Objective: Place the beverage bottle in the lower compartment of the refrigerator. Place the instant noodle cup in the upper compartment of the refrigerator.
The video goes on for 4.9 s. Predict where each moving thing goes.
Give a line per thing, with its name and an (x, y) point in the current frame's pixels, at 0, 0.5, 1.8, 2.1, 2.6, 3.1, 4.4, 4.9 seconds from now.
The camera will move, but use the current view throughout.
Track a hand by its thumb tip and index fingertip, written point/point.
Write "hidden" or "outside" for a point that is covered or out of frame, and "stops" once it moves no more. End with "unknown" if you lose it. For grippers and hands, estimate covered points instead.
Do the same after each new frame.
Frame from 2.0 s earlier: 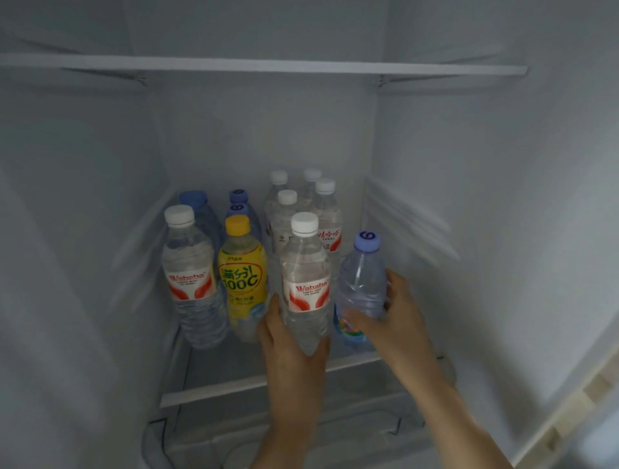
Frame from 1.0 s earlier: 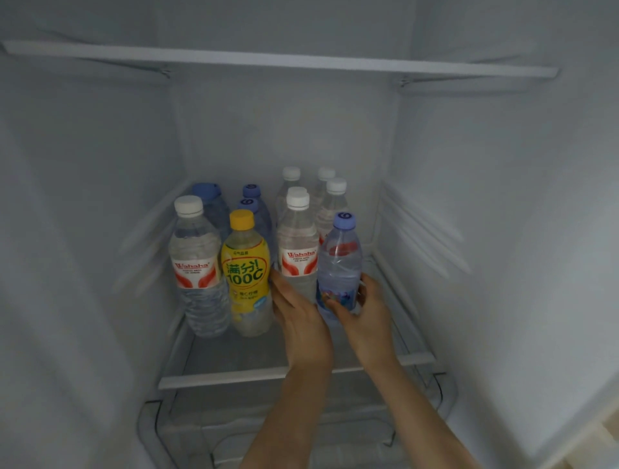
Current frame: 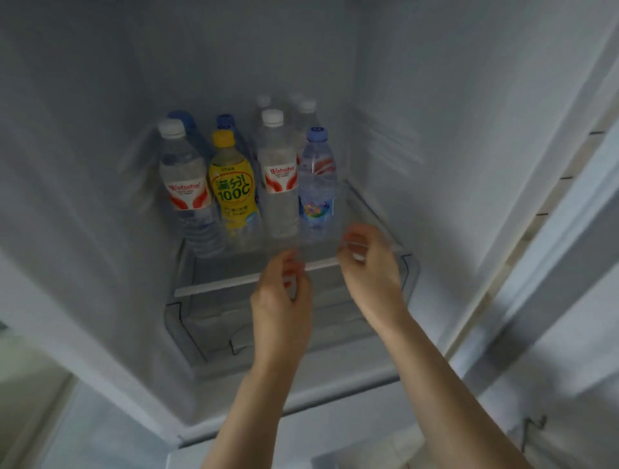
left hand: (297, 270)/(296, 251) outside unknown
right hand: (341, 247)/(345, 230) outside/(401, 467) unknown

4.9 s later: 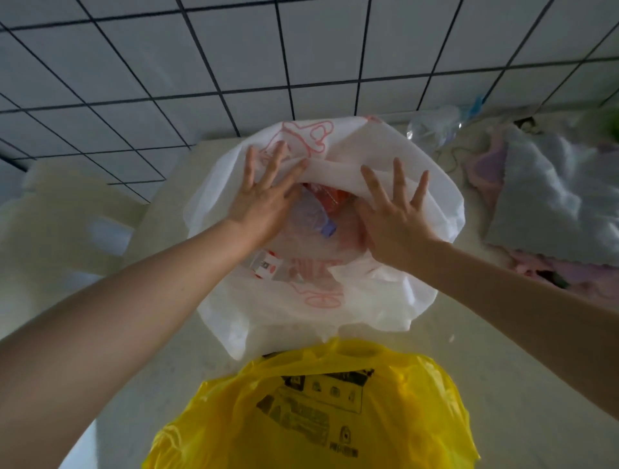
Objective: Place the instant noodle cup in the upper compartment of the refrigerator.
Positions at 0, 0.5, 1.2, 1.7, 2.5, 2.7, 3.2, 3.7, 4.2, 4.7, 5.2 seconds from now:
red instant noodle cup: (329, 197) (329, 197) (344, 183) (343, 192) (325, 238) (318, 244) (225, 374) outside outside hidden hidden
purple instant noodle cup: hidden (406, 198) (406, 198) (417, 202) (420, 222) (437, 254) outside hidden hidden hidden hidden
white plastic bag: (324, 232) (335, 234) (345, 236) (335, 242) (335, 242) (335, 242) (335, 242) (335, 242) (335, 242) hidden hidden
left hand: (273, 200)/(299, 180) (307, 181)/(337, 142) (323, 183)/(356, 155) (326, 197)/(362, 166) (308, 255)/(331, 191) (312, 274)/(310, 201) (192, 421)/(179, 369) outside unknown
right hand: (371, 228)/(361, 205) (418, 218)/(409, 169) (446, 247)/(437, 198) (425, 203)/(432, 184) (378, 234)/(421, 186) (393, 246)/(433, 192) (387, 340)/(412, 310) outside outside unknown

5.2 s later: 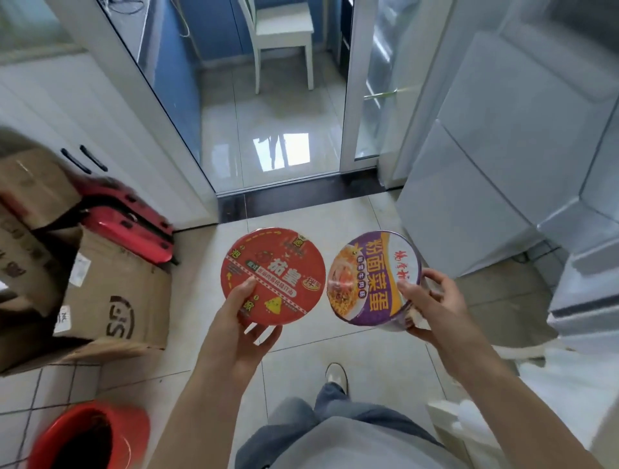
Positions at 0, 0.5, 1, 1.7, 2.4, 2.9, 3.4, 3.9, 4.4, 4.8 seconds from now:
red instant noodle cup: (274, 277) (286, 181) (331, 113) outside outside outside outside outside outside outside
purple instant noodle cup: (375, 279) (367, 193) (392, 147) (549, 33) outside outside outside outside outside outside
left hand: (258, 283)/(256, 287) (271, 168)/(270, 180) (320, 89)/(316, 103) outside outside outside outside outside outside outside
right hand: (401, 283)/(416, 270) (380, 183)/(400, 188) (401, 145)/(420, 156) (563, 25)/(582, 44) outside outside unknown

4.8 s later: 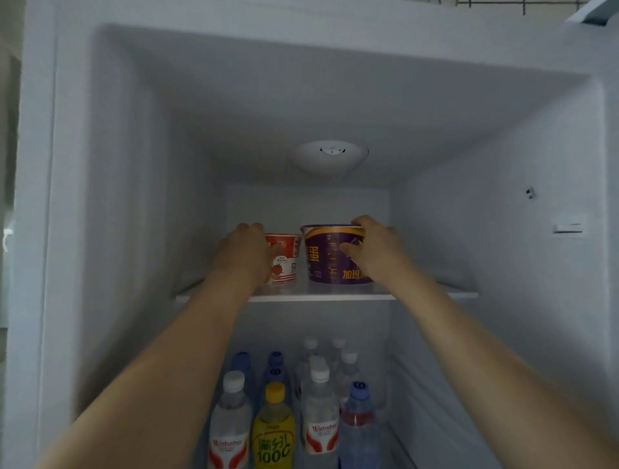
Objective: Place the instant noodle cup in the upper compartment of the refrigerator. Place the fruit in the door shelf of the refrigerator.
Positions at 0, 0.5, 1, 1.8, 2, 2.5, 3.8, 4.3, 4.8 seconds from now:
red instant noodle cup: (271, 258) (264, 257) (261, 256) (230, 272) (230, 272) hidden hidden hidden hidden
purple instant noodle cup: (338, 254) (323, 252) (323, 251) (306, 267) (306, 267) hidden hidden hidden hidden
left hand: (277, 247)/(259, 241) (267, 247)/(256, 241) (269, 248)/(250, 241) (292, 329)/(300, 306) outside unknown
right hand: (341, 241)/(349, 221) (330, 244)/(337, 225) (328, 242)/(362, 216) (405, 344)/(410, 315) outside unknown

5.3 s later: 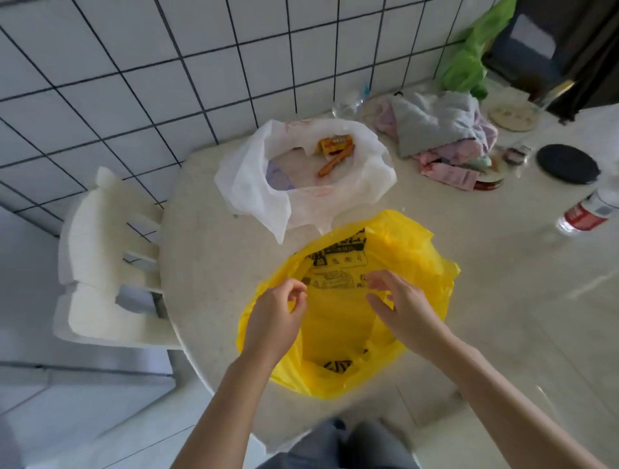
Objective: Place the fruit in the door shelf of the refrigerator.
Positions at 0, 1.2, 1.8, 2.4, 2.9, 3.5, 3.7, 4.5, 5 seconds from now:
smooth yellow passion fruit: hidden hidden (311, 144) (311, 144) (311, 144) (311, 148) (310, 155) (295, 139) (277, 180)
wrinkled yellow passion fruit: hidden hidden hidden (328, 131) (328, 131) (328, 135) (328, 137) (329, 120) (317, 153)
left hand: (302, 293)/(307, 289) (305, 156)/(311, 152) (284, 137)/(291, 120) (271, 118)/(278, 102) (304, 145)/(302, 125) (309, 147)/(311, 130) (314, 161)/(309, 141) (304, 148)/(291, 132) (290, 177)/(276, 165)
right hand: (366, 293)/(365, 275) (354, 141)/(346, 138) (332, 142)/(322, 133) (332, 131)/(321, 117) (338, 133)/(326, 128) (333, 136)/(315, 130) (331, 135)/(318, 132) (328, 133)/(325, 114) (306, 160)/(305, 147)

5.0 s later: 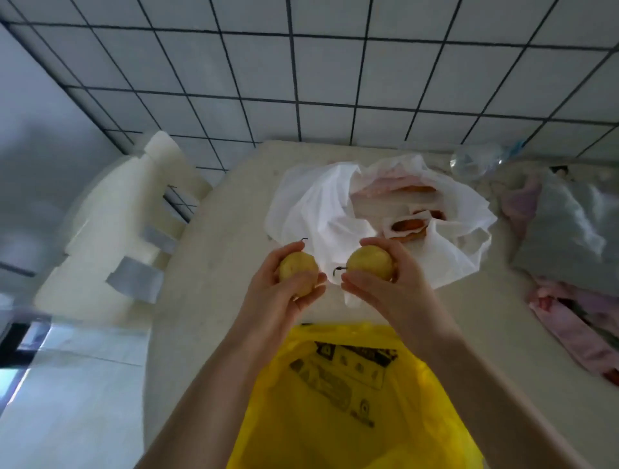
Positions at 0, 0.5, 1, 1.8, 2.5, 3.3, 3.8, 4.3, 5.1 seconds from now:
smooth yellow passion fruit: (298, 272) outside outside outside outside outside outside outside outside
wrinkled yellow passion fruit: (369, 266) outside outside outside outside outside outside outside outside
left hand: (316, 278)/(310, 248) outside outside outside outside outside outside outside outside
right hand: (345, 274)/(360, 244) outside outside outside outside outside outside outside outside

